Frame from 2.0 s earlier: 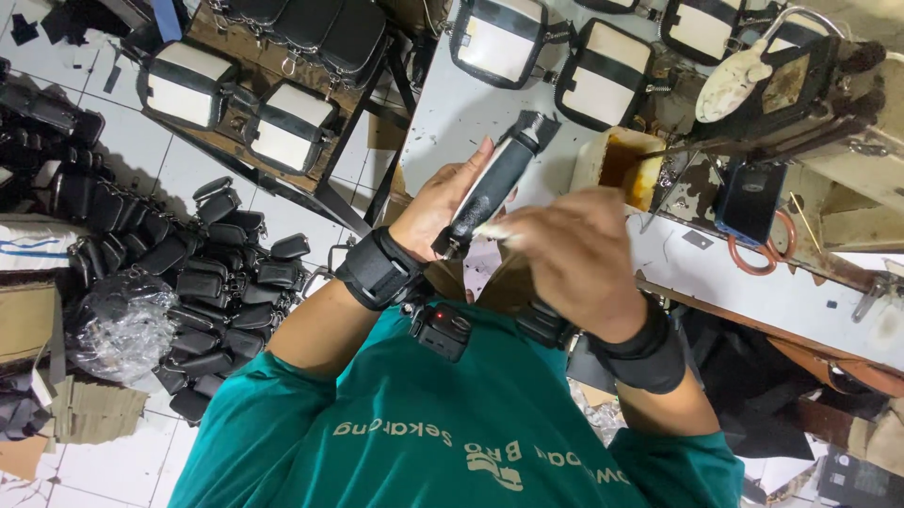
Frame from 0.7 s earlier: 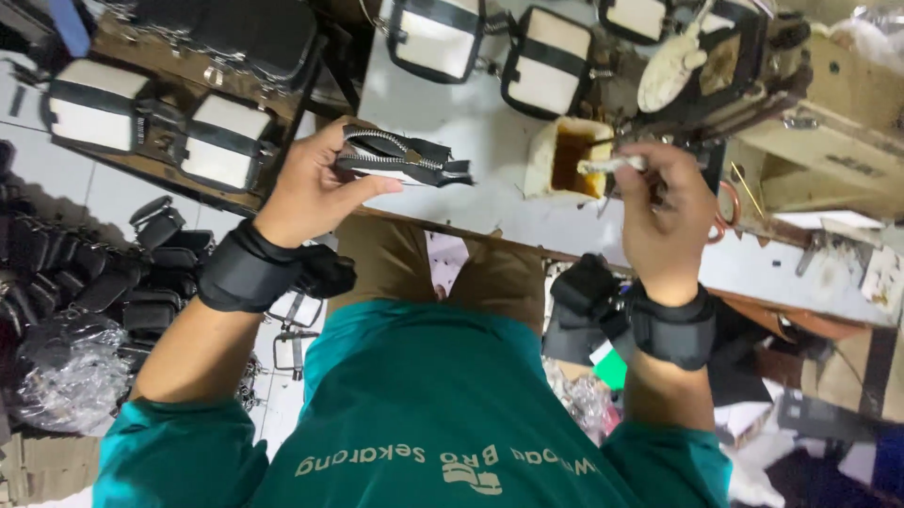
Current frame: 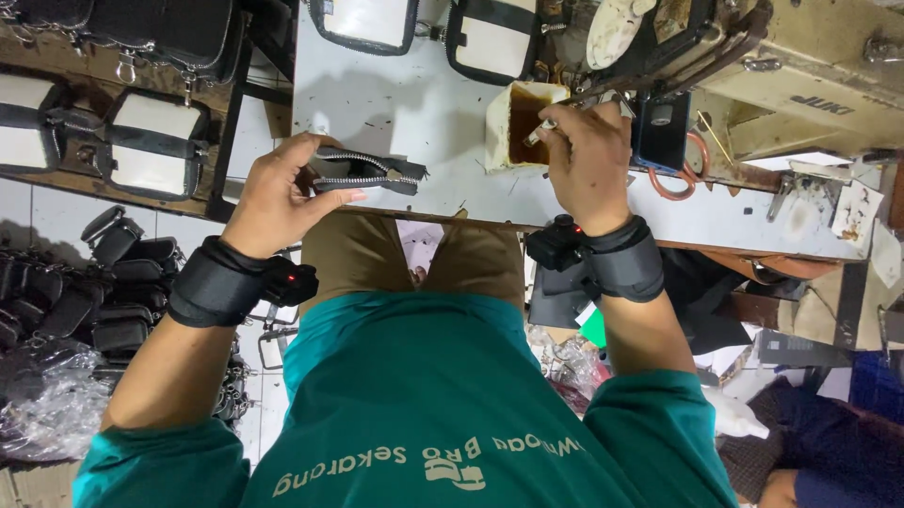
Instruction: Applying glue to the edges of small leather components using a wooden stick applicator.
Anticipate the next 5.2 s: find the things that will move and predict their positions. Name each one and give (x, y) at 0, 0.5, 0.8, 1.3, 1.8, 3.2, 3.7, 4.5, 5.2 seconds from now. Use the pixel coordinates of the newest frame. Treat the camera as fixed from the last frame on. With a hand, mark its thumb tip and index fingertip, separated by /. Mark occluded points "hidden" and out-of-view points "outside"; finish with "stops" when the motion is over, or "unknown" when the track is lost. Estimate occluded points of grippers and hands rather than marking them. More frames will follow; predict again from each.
black and white zippered leather pouch: (363, 171) (366, 173) (374, 175) (377, 179) (379, 185) (372, 176) (374, 177) (273, 133) (301, 118)
whitish glue applicator stick: (542, 131) (561, 145) (516, 161) hidden hidden hidden hidden (544, 124) (561, 134)
left hand: (360, 192)/(344, 149) (366, 194)/(346, 151) (367, 197)/(345, 147) (366, 201)/(347, 157) (367, 202)/(346, 167) (362, 193)/(343, 166) (363, 192)/(344, 161) (262, 140)/(272, 104) (237, 93)/(292, 64)
right hand: (539, 131)/(541, 118) (577, 131)/(574, 116) (528, 160)/(528, 152) (447, 190)/(415, 159) (447, 193)/(414, 168) (432, 168)/(401, 150) (426, 177)/(403, 174) (555, 122)/(555, 110) (575, 128)/(571, 114)

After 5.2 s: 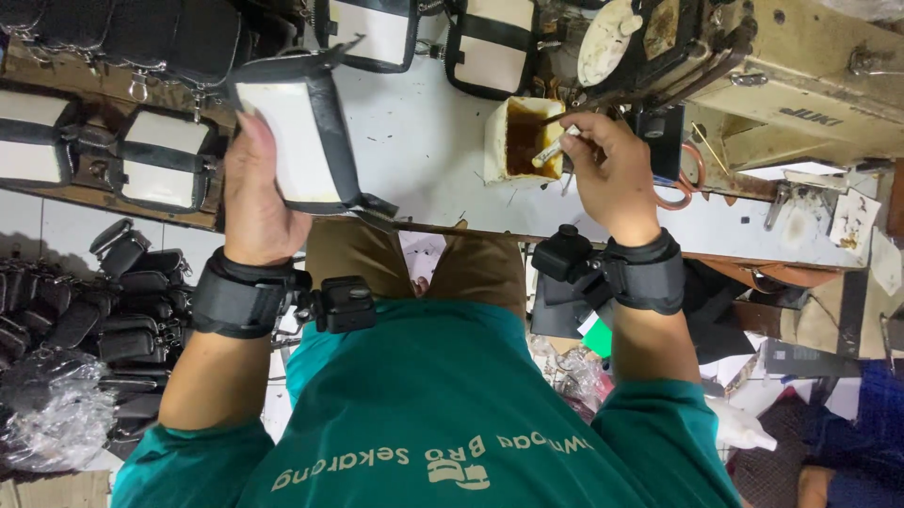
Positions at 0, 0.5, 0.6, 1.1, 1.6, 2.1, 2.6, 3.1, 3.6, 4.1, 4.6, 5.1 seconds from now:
black and white zippered leather pouch: (299, 134) (355, 157) (358, 159) (378, 165) (374, 160) (377, 163) (388, 179) (389, 177) (386, 170) (366, 166) (300, 112) (329, 124)
whitish glue applicator stick: (555, 147) (563, 163) (506, 187) (379, 231) (387, 227) (389, 230) (399, 220) (391, 229) (392, 232) (430, 196) (550, 133) (542, 136)
left hand: (238, 112)/(291, 83) (314, 130)/(351, 108) (321, 127)/(358, 106) (345, 130)/(364, 99) (343, 133)/(386, 129) (353, 142)/(394, 151) (365, 147)/(381, 113) (363, 150)/(378, 123) (368, 151)/(411, 151) (322, 136)/(355, 110) (254, 92)/(268, 83) (261, 128)/(276, 127)
right hand: (568, 140)/(564, 127) (585, 158)/(590, 149) (524, 181)/(526, 170) (391, 227)/(372, 217) (421, 224)/(397, 220) (427, 228)/(401, 228) (417, 218)/(397, 212) (426, 227)/(398, 222) (424, 231)/(407, 226) (466, 195)/(457, 188) (563, 135)/(563, 120) (545, 131)/(546, 122)

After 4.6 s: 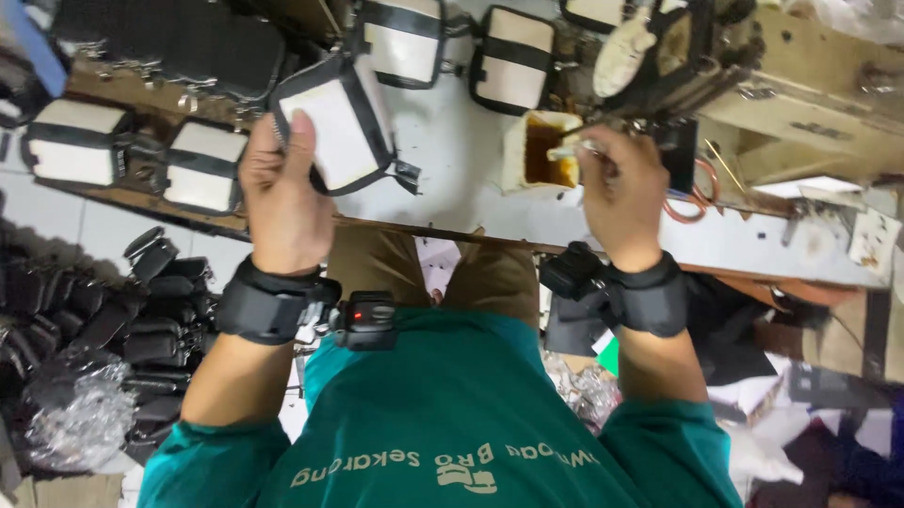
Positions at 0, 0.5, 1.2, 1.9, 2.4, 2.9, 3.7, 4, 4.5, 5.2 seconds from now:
black and white zippered leather pouch: (336, 124) (359, 136) (374, 125) (408, 140) (426, 155) (431, 164) (432, 169) (432, 168) (430, 172) (442, 177)
whitish glue applicator stick: (569, 148) (562, 152) (622, 139) (589, 131) (494, 115) (490, 114) (469, 136) (450, 151) (428, 173) (488, 134)
left hand: (296, 106)/(309, 97) (297, 138)/(311, 138) (323, 142)/(325, 143) (357, 156)/(352, 150) (379, 171)/(373, 165) (385, 184)/(377, 178) (390, 186)/(384, 178) (391, 184)/(385, 177) (392, 179)/(390, 172) (388, 185)/(384, 179)
right hand: (583, 151)/(583, 137) (564, 147)/(565, 139) (639, 133)/(634, 119) (615, 129)/(610, 113) (516, 123)/(515, 102) (517, 116)/(515, 93) (487, 135)/(490, 114) (461, 150)/(465, 126) (442, 173)/(440, 153) (504, 138)/(505, 125)

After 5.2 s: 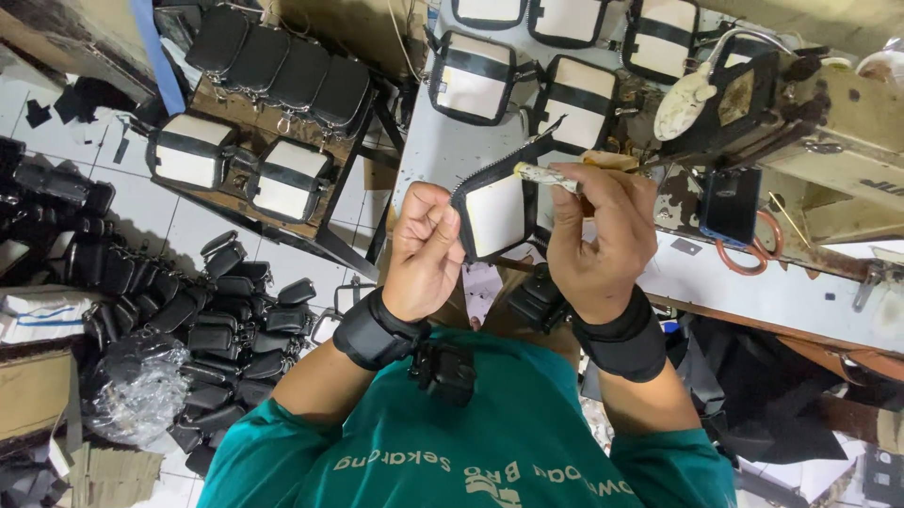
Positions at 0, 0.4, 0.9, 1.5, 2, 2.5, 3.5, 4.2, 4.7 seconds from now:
black and white zippered leather pouch: (496, 212) (492, 217) (491, 219) (493, 223) (492, 221) (458, 205) (438, 187) (479, 200) (478, 201)
whitish glue applicator stick: (545, 176) (557, 184) (544, 185) (493, 201) (471, 221) (624, 189) (613, 193) (562, 197) (480, 174)
left hand: (446, 215)/(443, 209) (439, 214)/(436, 209) (443, 215)/(438, 210) (460, 210)/(458, 202) (453, 207)/(456, 202) (431, 191)/(431, 195) (397, 169)/(402, 168) (439, 176)/(445, 181) (443, 181)/(449, 185)
right hand: (560, 181)/(562, 169) (576, 191)/(585, 175) (568, 189)/(570, 174) (506, 201)/(507, 187) (486, 223)/(468, 217) (643, 193)/(640, 186) (623, 187)/(622, 179) (580, 197)/(580, 182) (498, 177)/(491, 164)

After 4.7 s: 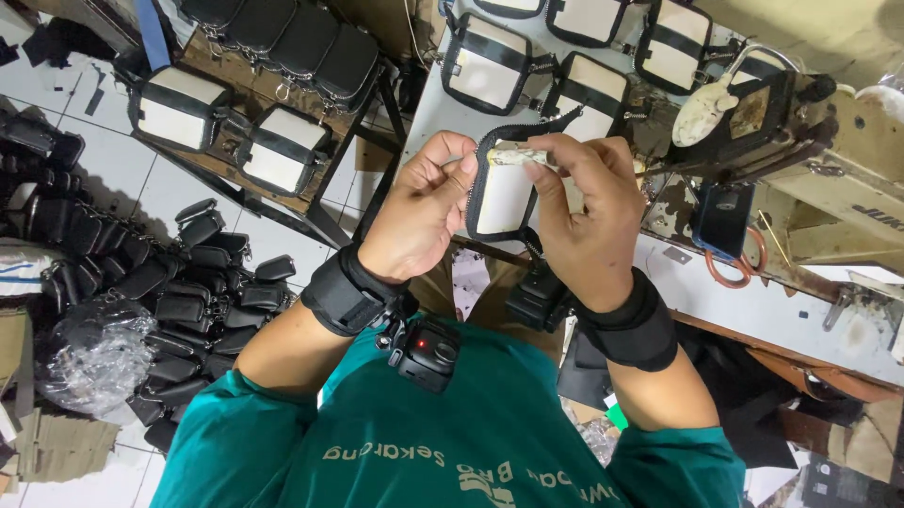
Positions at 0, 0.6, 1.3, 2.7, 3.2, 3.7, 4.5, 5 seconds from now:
whitish glue applicator stick: (518, 155) (501, 187) (486, 222) (475, 227) (493, 234) (479, 230) (487, 229) (490, 202)
left hand: (472, 160)/(477, 165) (470, 158)/(473, 161) (472, 152)/(475, 158) (478, 132)/(481, 142) (467, 138)/(472, 139) (476, 137)/(473, 145) (481, 142)/(484, 148) (486, 143)/(483, 157)
right hand: (537, 159)/(530, 145) (519, 190)/(512, 177) (508, 218)/(497, 220) (484, 236)/(483, 237) (511, 242)/(506, 248) (488, 243)/(487, 245) (496, 237)/(495, 243) (519, 206)/(495, 212)

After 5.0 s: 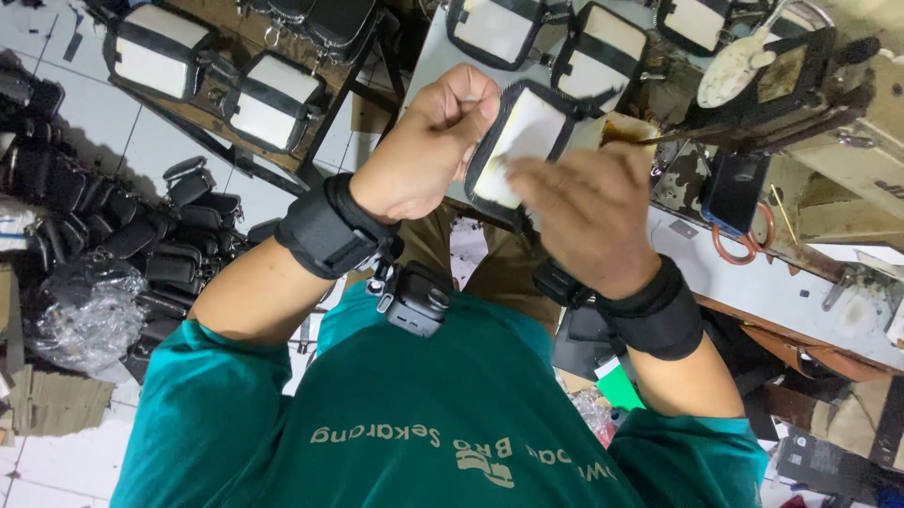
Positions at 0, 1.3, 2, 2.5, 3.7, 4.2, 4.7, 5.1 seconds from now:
black and white zippered leather pouch: (520, 150) (508, 171) (477, 178) (506, 114) (496, 76) (454, 76) (458, 77) (478, 78)
whitish glue applicator stick: (503, 164) (496, 192) (599, 209) (592, 134) (621, 156) (638, 151) (635, 161) (676, 169)
left hand: (499, 99)/(495, 114) (491, 120)/(494, 128) (426, 111)/(440, 115) (401, 107)/(434, 105) (428, 109)/(436, 114) (389, 126)/(393, 129) (394, 125)/(398, 132) (415, 126)/(420, 134)
right hand: (534, 170)/(507, 175) (522, 195)/(500, 202) (614, 201)/(613, 195) (617, 141)/(612, 128) (644, 163)/(644, 153) (648, 149)/(646, 142) (653, 153)/(647, 147) (697, 160)/(683, 146)

